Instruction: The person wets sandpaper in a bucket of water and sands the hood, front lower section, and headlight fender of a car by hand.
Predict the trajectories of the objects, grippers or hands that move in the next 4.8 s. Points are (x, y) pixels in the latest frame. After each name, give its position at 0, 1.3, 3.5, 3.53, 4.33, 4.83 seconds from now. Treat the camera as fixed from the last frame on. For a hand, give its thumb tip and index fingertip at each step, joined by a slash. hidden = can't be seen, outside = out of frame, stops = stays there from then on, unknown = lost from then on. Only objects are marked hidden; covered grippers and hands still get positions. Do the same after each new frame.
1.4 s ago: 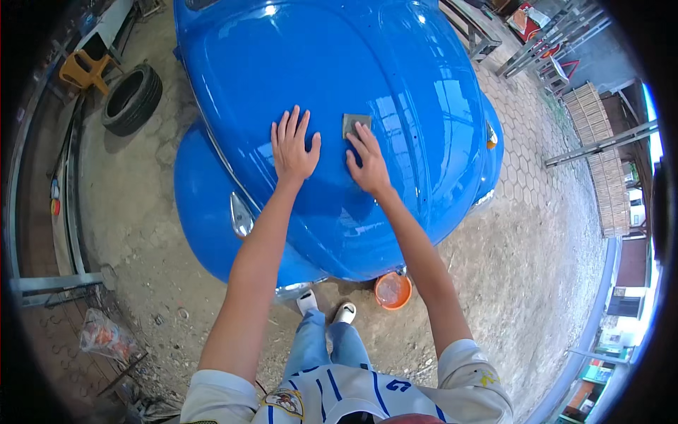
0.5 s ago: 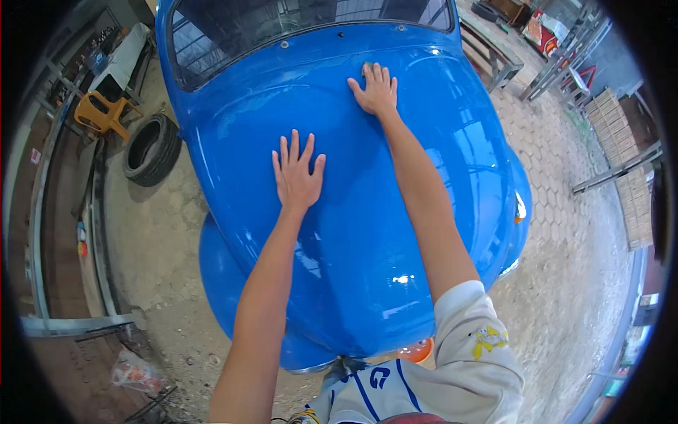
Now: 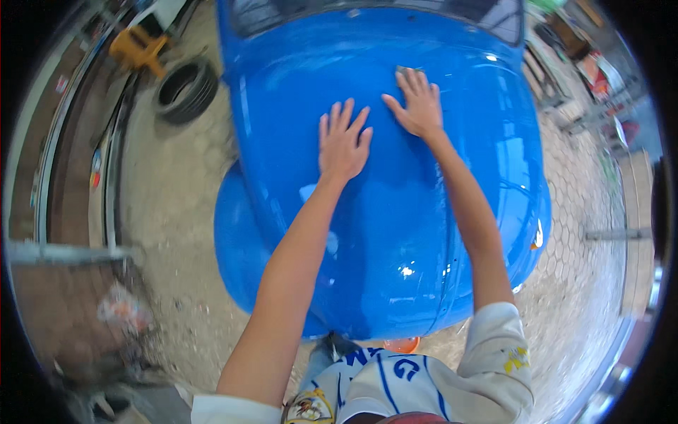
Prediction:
gray sandpaper piece: (409, 76) hidden hidden hidden (342, 36) (357, 38)
left hand: (368, 131)/(364, 109) (289, 153)/(283, 131) (267, 54)/(277, 43) (267, 54)/(277, 43) (259, 51)/(273, 41) (259, 51)/(274, 43)
right hand: (387, 98)/(402, 71) (325, 230)/(359, 216) (311, 49)/(341, 37) (319, 44)/(348, 34) (313, 48)/(339, 34) (325, 42)/(351, 33)

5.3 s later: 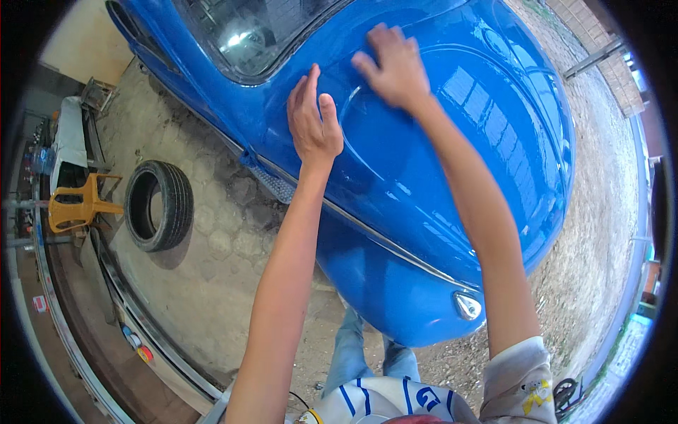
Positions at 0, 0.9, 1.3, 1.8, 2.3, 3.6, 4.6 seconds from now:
gray sandpaper piece: (400, 46) (365, 99) (335, 55) (313, 78) (302, 108) (339, 58) (397, 17)
left hand: (325, 93)/(315, 66) (338, 87)/(325, 68) (358, 80)/(340, 47) (335, 109)/(317, 59) (325, 135)/(299, 90) (356, 99)/(345, 56) (408, 60)/(399, 21)
right hand: (355, 62)/(372, 33) (415, 103)/(405, 72) (421, 101)/(414, 76) (416, 104)/(413, 78) stops

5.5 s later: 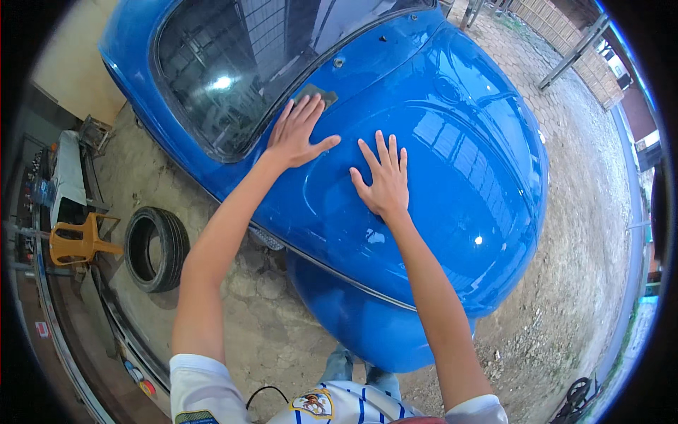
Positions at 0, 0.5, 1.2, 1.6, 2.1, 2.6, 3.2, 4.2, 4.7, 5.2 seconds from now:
gray sandpaper piece: (316, 100) (329, 108) (343, 118) (390, 95) (397, 84) (404, 75) (393, 57) (390, 64) (371, 85) hidden
left hand: (338, 138)/(319, 98) (342, 138)/(332, 107) (338, 138)/(335, 110) (377, 102)/(385, 84) (359, 93)/(362, 73) stops
right hand: (354, 169)/(363, 140) (354, 166)/(362, 138) (360, 163)/(365, 138) (376, 165)/(380, 141) (403, 57)/(425, 51) (379, 86)/(401, 75) (371, 71)/(389, 57) (386, 70)/(387, 59) (373, 82)/(374, 65) (387, 58)/(393, 46)

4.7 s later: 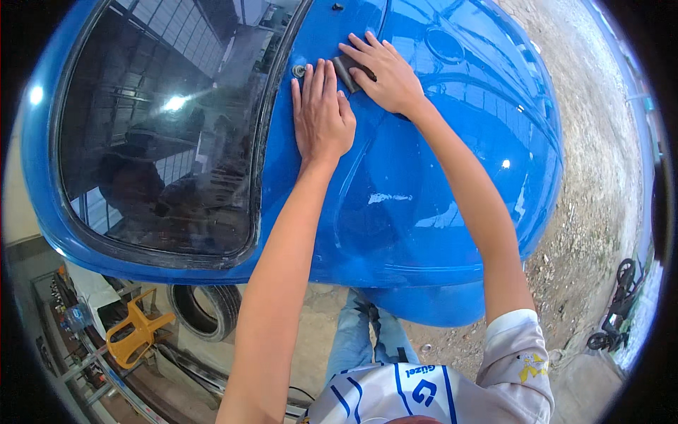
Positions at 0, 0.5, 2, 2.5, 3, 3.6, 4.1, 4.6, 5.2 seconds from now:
gray sandpaper piece: (350, 72) hidden (411, 68) (319, 21) hidden hidden hidden hidden hidden
left hand: (341, 91)/(327, 62) (338, 91)/(323, 60) (371, 93)/(368, 62) (352, 46)/(328, 14) (381, 86)/(326, 35) (378, 46)/(317, 34) (391, 70)/(322, 37) unknown
right hand: (353, 70)/(343, 46) (353, 27)/(351, 8) (436, 71)/(438, 55) (436, 69)/(438, 61) (429, 68)/(439, 60) (426, 68)/(439, 59) (420, 66)/(436, 59) stops

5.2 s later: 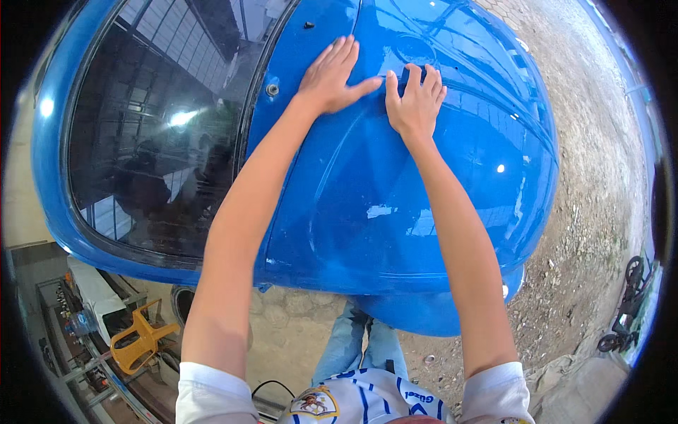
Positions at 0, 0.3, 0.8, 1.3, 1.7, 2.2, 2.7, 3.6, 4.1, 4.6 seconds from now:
left hand: (375, 85)/(353, 41) (359, 74)/(321, 35) (361, 32)/(303, 12) (365, 67)/(335, 23) (350, 29)/outside (352, 34)/(307, 5) (357, 49)/(305, 12) (384, 20)/(338, 4) (380, 6)/(324, 2) (364, 121)/(330, 78)

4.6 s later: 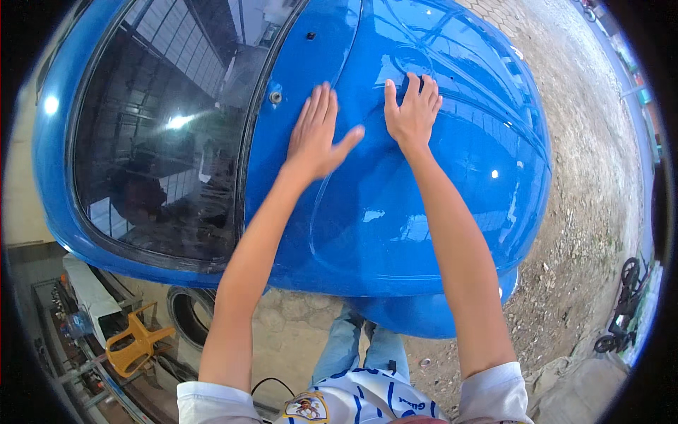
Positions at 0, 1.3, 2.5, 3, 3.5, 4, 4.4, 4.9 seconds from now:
left hand: (363, 129)/(331, 87) (299, 263)/(255, 253) (222, 251)/(164, 264) (164, 224)/(115, 247) (155, 211)/(104, 241) (296, 245)/(240, 248) (316, 241)/(263, 205) (333, 245)/(287, 217)
right hand: (388, 84)/(413, 75) (391, 213)/(401, 183) (395, 209)/(404, 181) (300, 205)/(313, 166) (300, 211)/(312, 171) (298, 212)/(311, 171) (365, 238)/(356, 204) (430, 207)/(446, 175)

